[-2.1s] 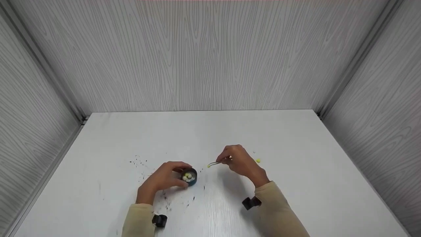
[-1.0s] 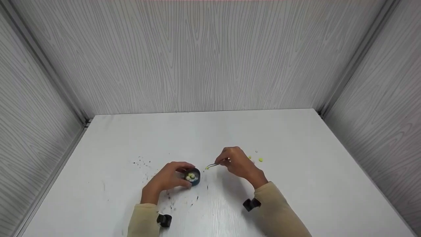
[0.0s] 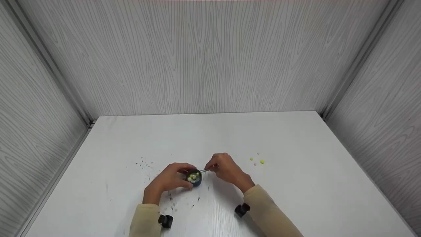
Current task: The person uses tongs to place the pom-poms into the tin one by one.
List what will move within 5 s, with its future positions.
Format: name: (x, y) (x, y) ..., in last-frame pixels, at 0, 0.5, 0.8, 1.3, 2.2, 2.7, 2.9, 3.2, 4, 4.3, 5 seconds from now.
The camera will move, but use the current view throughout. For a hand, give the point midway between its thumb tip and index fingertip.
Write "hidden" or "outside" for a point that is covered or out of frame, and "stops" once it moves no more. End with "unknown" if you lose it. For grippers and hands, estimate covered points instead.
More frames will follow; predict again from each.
metal tweezers: (208, 169) (208, 167) (215, 164) (237, 157) (263, 152) (267, 151) (268, 151) (268, 152) (248, 154) (233, 159) (217, 167)
small white pom-pom: (258, 153) (258, 153) (258, 153) (258, 153) (258, 153) (258, 153) (258, 153) (258, 153) (237, 155) (222, 162) (206, 170)
right hand: (205, 165) (206, 163) (213, 160) (234, 154) (260, 149) (265, 148) (265, 147) (266, 149) (245, 151) (231, 155) (215, 163)

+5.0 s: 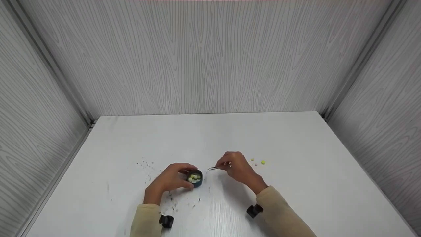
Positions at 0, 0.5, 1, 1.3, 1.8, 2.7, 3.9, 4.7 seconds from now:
metal tweezers: (218, 167) (208, 174) (202, 175) (205, 175) (208, 171) (232, 161) (262, 153) (262, 155)
small white pom-pom: (207, 170) (199, 178) hidden hidden hidden hidden hidden hidden
right hand: (216, 164) (204, 170) (200, 170) (202, 169) (206, 166) (229, 157) (260, 150) (261, 152)

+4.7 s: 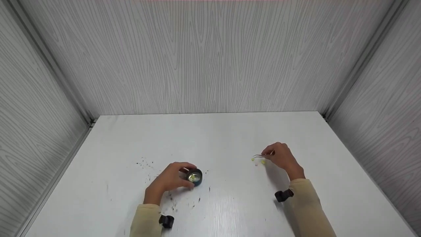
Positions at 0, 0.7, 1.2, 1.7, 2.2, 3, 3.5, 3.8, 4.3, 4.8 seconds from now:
metal tweezers: (262, 155) (263, 156) (262, 156) (263, 156) (262, 157) (258, 155) (245, 158) (236, 160) (224, 162) (214, 165)
small yellow pom-pom: (253, 159) (253, 159) (253, 159) (253, 159) (253, 159) (248, 157) (235, 161) (226, 164) (214, 166) (204, 170)
right hand: (261, 152) (261, 153) (259, 153) (260, 153) (261, 154) (256, 152) (242, 155) (232, 157) (220, 159) (211, 161)

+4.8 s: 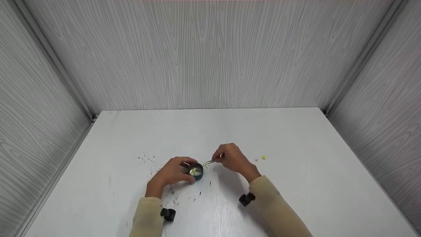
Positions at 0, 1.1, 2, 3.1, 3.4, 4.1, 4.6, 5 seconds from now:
metal tweezers: (214, 160) (215, 160) (243, 151) (264, 153) (266, 155) (266, 156) (262, 156) (254, 155)
small pale pink pom-pom: (257, 159) (257, 159) (257, 159) (257, 159) (257, 159) (257, 160) (253, 159) (244, 159)
right hand: (211, 156) (213, 156) (240, 149) (261, 151) (263, 152) (265, 153) (261, 152) (252, 152)

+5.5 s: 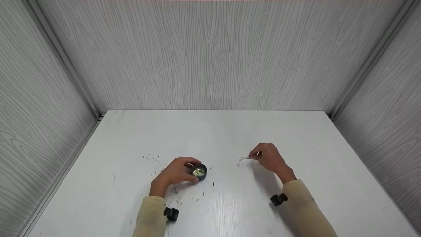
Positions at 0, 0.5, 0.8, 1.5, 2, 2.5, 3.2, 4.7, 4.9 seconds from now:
metal tweezers: (250, 157) (240, 156) (237, 157) (225, 159) (218, 162) (214, 166) (224, 162) (261, 157) (265, 156)
small pale pink pom-pom: (239, 160) (230, 160) (225, 161) (215, 163) (208, 166) (203, 170) hidden hidden hidden
right hand: (248, 154) (238, 153) (234, 154) (223, 156) (216, 159) (212, 161) (221, 159) (258, 155) (262, 155)

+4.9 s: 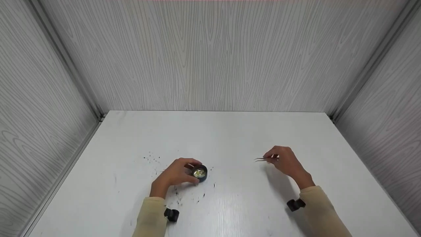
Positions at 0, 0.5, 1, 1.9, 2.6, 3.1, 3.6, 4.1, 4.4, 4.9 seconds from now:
metal tweezers: (266, 158) (271, 158) (276, 159) (279, 159) (280, 158) (280, 157) (267, 155) (254, 155) (246, 155) (239, 158)
larger yellow pom-pom: (269, 162) (269, 162) (269, 162) (269, 161) (269, 161) (268, 161) (256, 158) (243, 158) (235, 159) (228, 161)
right hand: (263, 156) (268, 156) (272, 156) (277, 156) (278, 156) (278, 155) (265, 153) (251, 153) (244, 153) (237, 155)

